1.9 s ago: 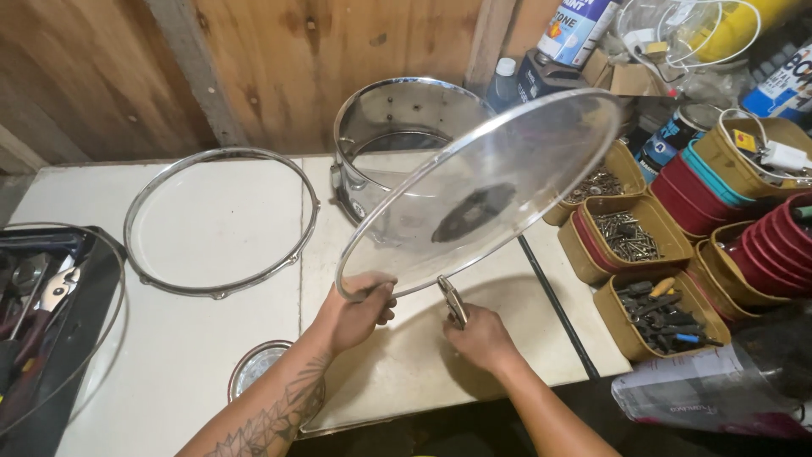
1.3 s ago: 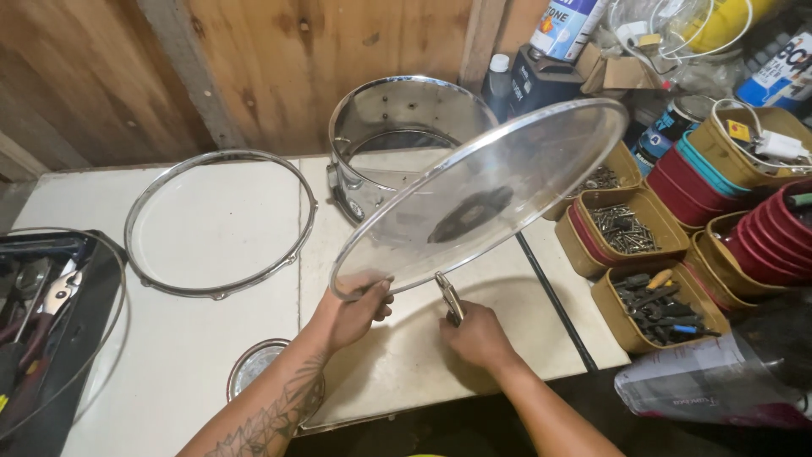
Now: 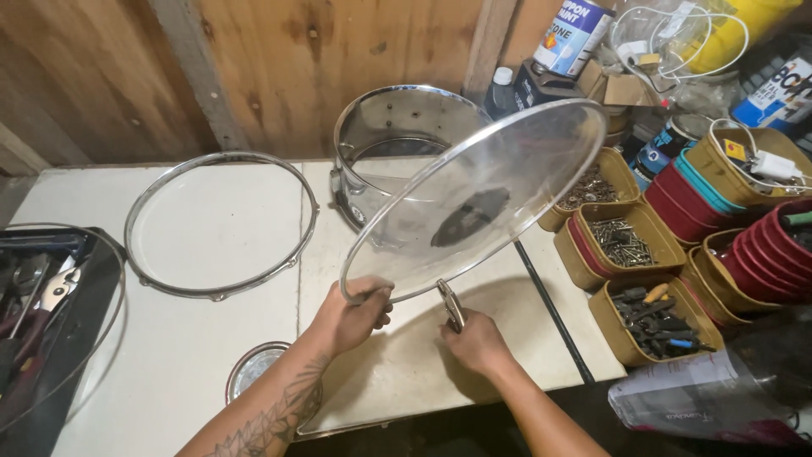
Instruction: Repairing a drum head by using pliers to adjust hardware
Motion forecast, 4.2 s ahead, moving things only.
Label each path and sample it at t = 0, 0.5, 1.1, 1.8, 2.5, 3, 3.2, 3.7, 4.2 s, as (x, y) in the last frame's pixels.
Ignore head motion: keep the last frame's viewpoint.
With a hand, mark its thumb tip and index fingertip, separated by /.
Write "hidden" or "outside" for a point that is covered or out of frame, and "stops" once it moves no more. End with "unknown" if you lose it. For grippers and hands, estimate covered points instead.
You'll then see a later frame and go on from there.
clear drum head with black center dot: (473, 202) (459, 194) (459, 189) (457, 190) (460, 194) stops
silver locking pliers: (453, 308) (455, 307) (463, 304) (456, 305) (463, 308) (469, 302) (467, 303) (460, 302) (467, 301)
right hand: (440, 336)/(450, 338) (446, 325)/(450, 335) (459, 319)/(461, 327) (446, 326)/(454, 327) (458, 327)/(460, 330) (464, 320)/(467, 328) (463, 321)/(468, 323) (454, 318)/(460, 319) (463, 319)/(463, 323)

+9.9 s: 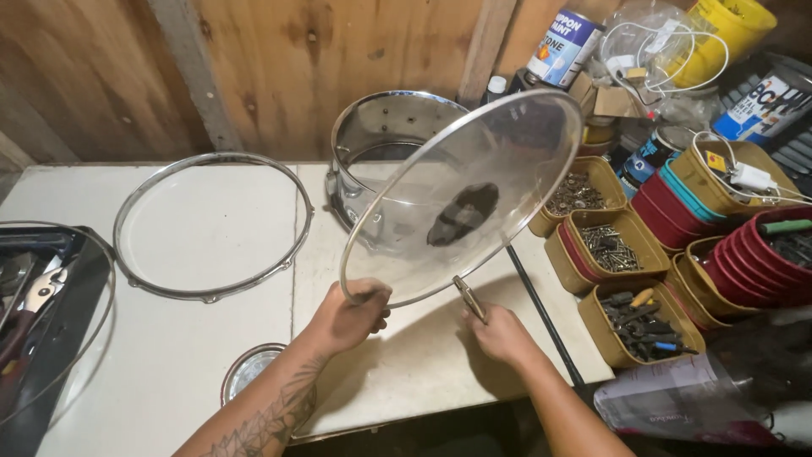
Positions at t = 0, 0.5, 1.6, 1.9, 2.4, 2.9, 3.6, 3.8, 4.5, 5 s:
clear drum head with black center dot: (462, 199) (471, 209) (467, 211) (455, 203) (436, 179) (394, 206) (399, 214) (403, 213) stops
silver locking pliers: (472, 302) (473, 300) (467, 302) (467, 301) (478, 304) (474, 339) (470, 335) stops
left hand: (385, 296)/(396, 306) (387, 298)/(395, 310) (387, 298)/(394, 306) (382, 297)/(392, 304) (373, 287)/(381, 288) (358, 266)/(360, 274) (335, 253)/(338, 256) (339, 252)/(345, 264) (330, 247)/(345, 260) (330, 246)/(346, 260)
right hand: (462, 315)/(468, 326) (466, 317)/(471, 326) (461, 316)/(469, 324) (461, 315)/(468, 322) (466, 322)/(472, 326) (460, 355)/(477, 326) (472, 332)/(479, 322) stops

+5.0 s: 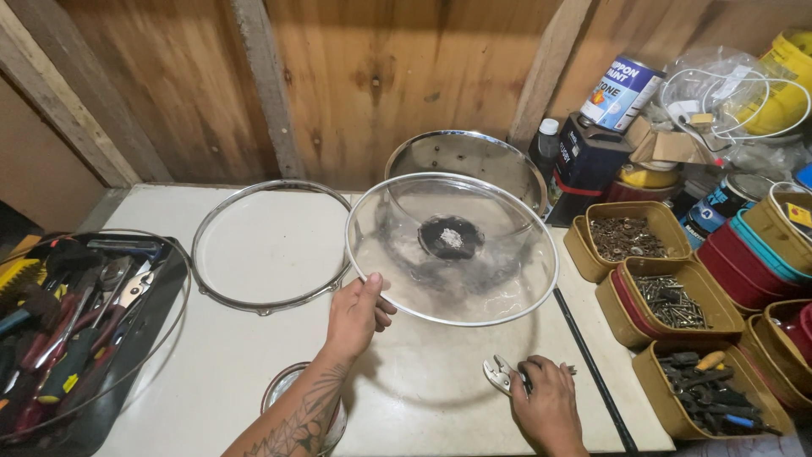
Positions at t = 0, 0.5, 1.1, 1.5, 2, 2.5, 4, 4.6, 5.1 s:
clear drum head with black center dot: (452, 248) (451, 247) (457, 246) (455, 250) (464, 238) (477, 215) (483, 218) (476, 212) (476, 214)
silver locking pliers: (506, 377) (512, 381) (521, 385) (518, 379) (519, 369) (530, 340) (526, 340) stops
left hand: (375, 274)/(388, 288) (376, 275)/(389, 291) (396, 288)/(399, 306) (401, 301)/(395, 313) (391, 320)/(406, 314) (398, 300)/(405, 307) stops
right hand: (513, 376)/(519, 368) (520, 387)/(530, 379) (528, 417)/(550, 400) (542, 414)/(539, 396) (535, 397)/(535, 382) (541, 369)/(526, 349) (536, 368)/(519, 362) stops

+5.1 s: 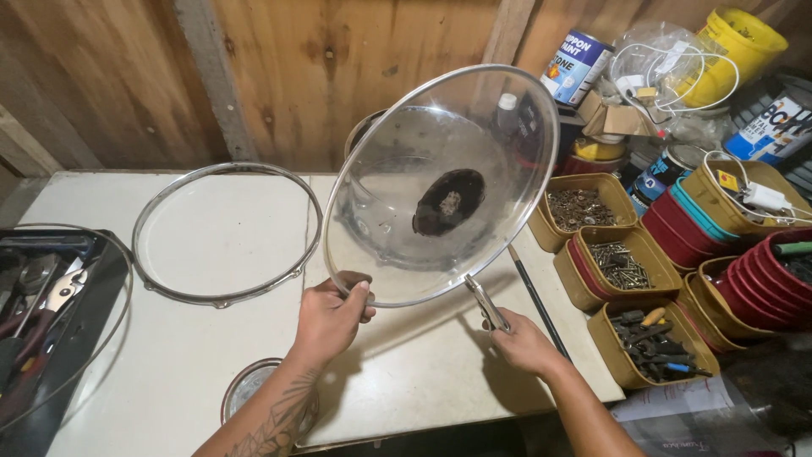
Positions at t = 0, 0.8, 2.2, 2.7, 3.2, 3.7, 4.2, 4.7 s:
clear drum head with black center dot: (441, 188) (462, 216) (473, 218) (477, 223) (484, 233) (477, 225) (482, 234) (488, 240)
left hand: (361, 283)/(369, 285) (366, 296)/(374, 298) (379, 291)/(389, 295) (380, 293)/(390, 301) (384, 295)/(393, 303) (381, 294)/(391, 299) (384, 298)/(390, 306) (386, 300)/(392, 309)
right hand: (500, 333)/(486, 330) (481, 337)/(484, 335) (487, 330)/(487, 338) (491, 331)/(492, 342) (488, 326)/(485, 336) (490, 325)/(493, 337) (494, 329)/(491, 340) (487, 322)/(492, 332)

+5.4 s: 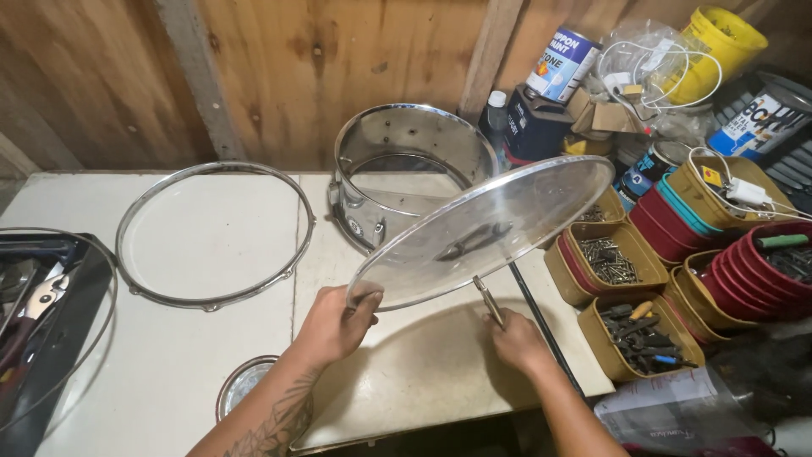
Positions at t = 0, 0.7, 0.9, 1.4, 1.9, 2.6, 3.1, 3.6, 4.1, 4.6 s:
clear drum head with black center dot: (480, 235) (484, 244) (474, 237) (476, 235) (477, 236) (480, 236) (468, 230) (438, 227) (426, 227) (442, 214)
silver locking pliers: (491, 303) (488, 306) (486, 307) (493, 304) (494, 302) (491, 306) (485, 304) (479, 307) (474, 310) (455, 314)
left hand: (379, 298)/(385, 311) (380, 299)/(381, 314) (376, 297)/(381, 313) (376, 297)/(380, 312) (377, 299)/(384, 311) (376, 304)/(387, 306) (376, 303)/(384, 302) (372, 303)/(368, 299) (376, 307)/(370, 307) (395, 322)/(390, 314)
right hand: (490, 322)/(489, 322) (485, 315)/(489, 323) (486, 323)/(488, 325) (492, 319)/(493, 322) (494, 317)/(495, 318) (489, 321)/(493, 324) (482, 326)/(492, 328) (474, 327)/(490, 329) (471, 336)/(490, 332) (450, 328)/(460, 341)

